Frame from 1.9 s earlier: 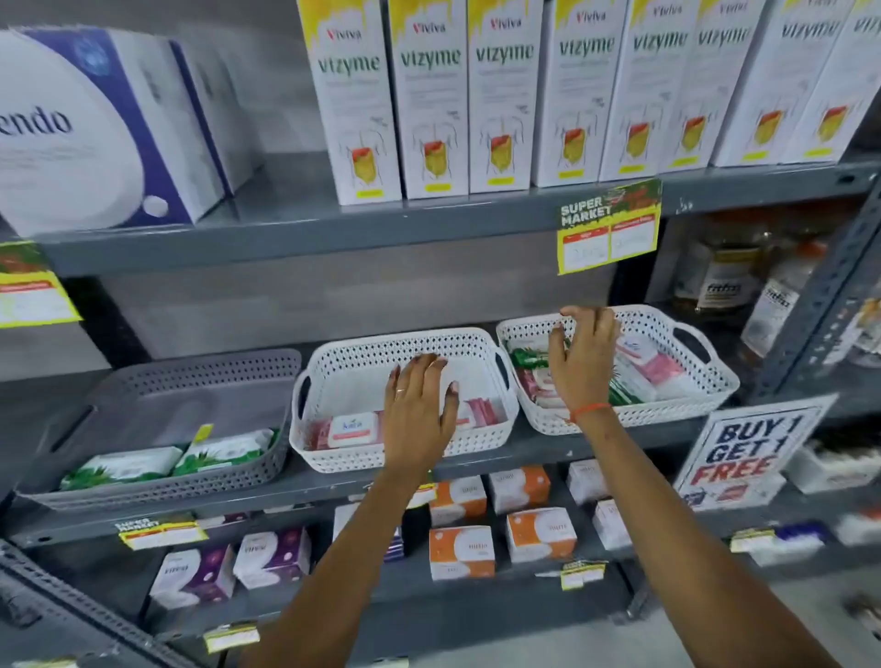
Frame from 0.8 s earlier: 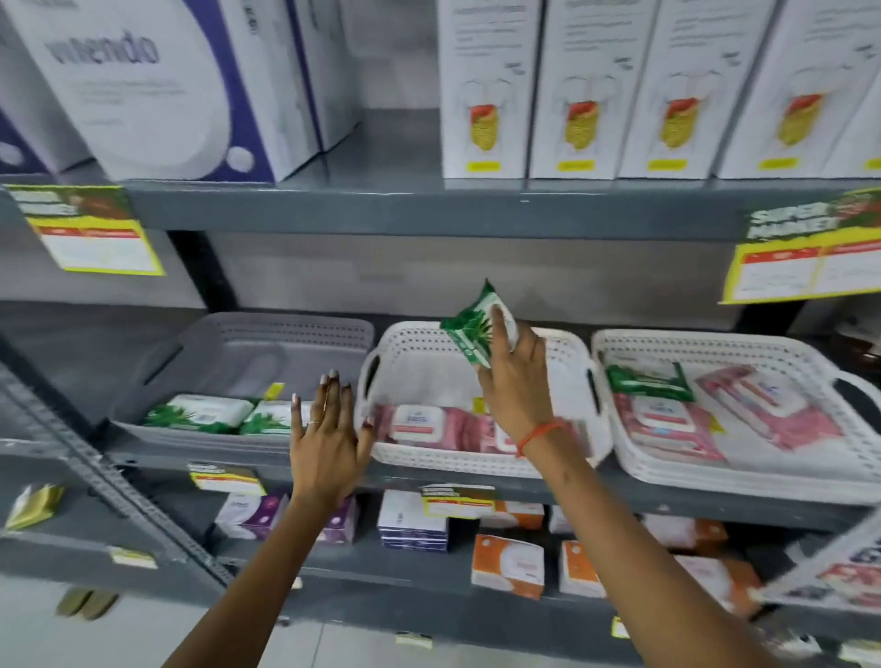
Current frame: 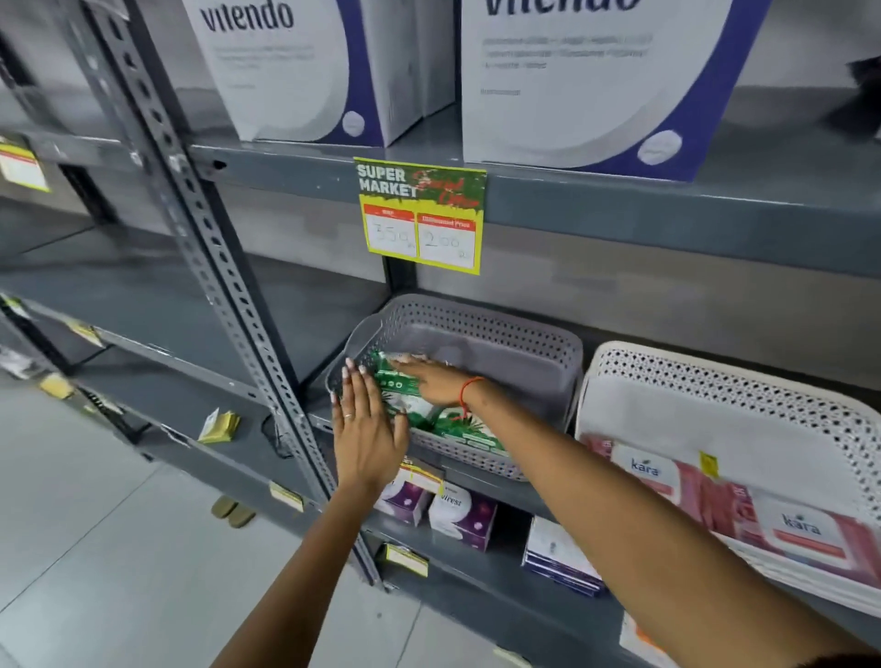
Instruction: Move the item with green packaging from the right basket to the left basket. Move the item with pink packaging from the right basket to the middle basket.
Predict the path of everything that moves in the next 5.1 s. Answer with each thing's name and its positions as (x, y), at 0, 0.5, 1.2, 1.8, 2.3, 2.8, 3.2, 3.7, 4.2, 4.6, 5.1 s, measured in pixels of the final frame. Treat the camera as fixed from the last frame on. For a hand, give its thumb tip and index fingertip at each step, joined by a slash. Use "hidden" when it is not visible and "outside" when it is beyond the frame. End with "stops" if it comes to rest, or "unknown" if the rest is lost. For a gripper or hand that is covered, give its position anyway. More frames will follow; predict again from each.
green wet wipes pack: outside outside outside (591, 341) (493, 400) (504, 393) stops
pink Kara wipes pack: outside outside outside outside outside outside outside (644, 447) (654, 440) stops
left hand: (401, 410)/(364, 369) (682, 476)/(644, 413) (677, 487)/(642, 445) (449, 420)/(420, 399) (483, 425)/(453, 385) (698, 512)/(670, 473) (694, 507)/(663, 471) (614, 471)/(575, 425) (835, 533)/(798, 485) (851, 551)/(799, 530) (842, 550)/(796, 520)
right hand: (437, 381)/(407, 363) (775, 384)/(737, 371) outside (569, 383)/(599, 313) (522, 402)/(505, 381) outside outside (688, 467)/(641, 403) outside outside outside

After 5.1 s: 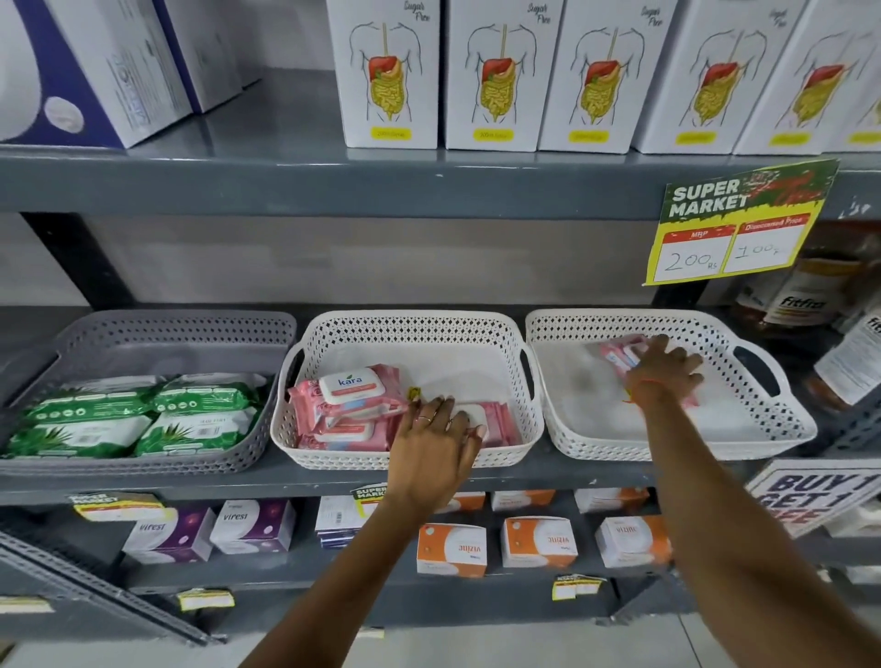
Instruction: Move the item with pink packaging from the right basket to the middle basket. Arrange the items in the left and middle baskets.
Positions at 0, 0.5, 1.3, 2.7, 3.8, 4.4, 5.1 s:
green wet wipes pack: (91, 398) (91, 398) (91, 398) (115, 372) (123, 374) stops
green wet wipes pack: (209, 393) (209, 393) (201, 390) (223, 371) stops
pink Kara wipes pack: (347, 393) (347, 393) (347, 393) (347, 393) (350, 369) (350, 371) (358, 369)
pink Kara wipes pack: (644, 366) (451, 393) (501, 393) (501, 393) (501, 393) (468, 363) (462, 367)
left hand: (471, 431)/(458, 420) (336, 427)/(308, 383) (127, 444)/(101, 431) (111, 441)/(81, 423) (297, 430)/(273, 383) (329, 429)/(315, 386) (383, 381)/(376, 347)
right hand: (630, 370)/(664, 350) (451, 409)/(434, 373) (205, 404)/(226, 360) (112, 389)/(122, 346) (355, 391)/(361, 336) (436, 398)/(450, 350) (418, 389)/(436, 347)

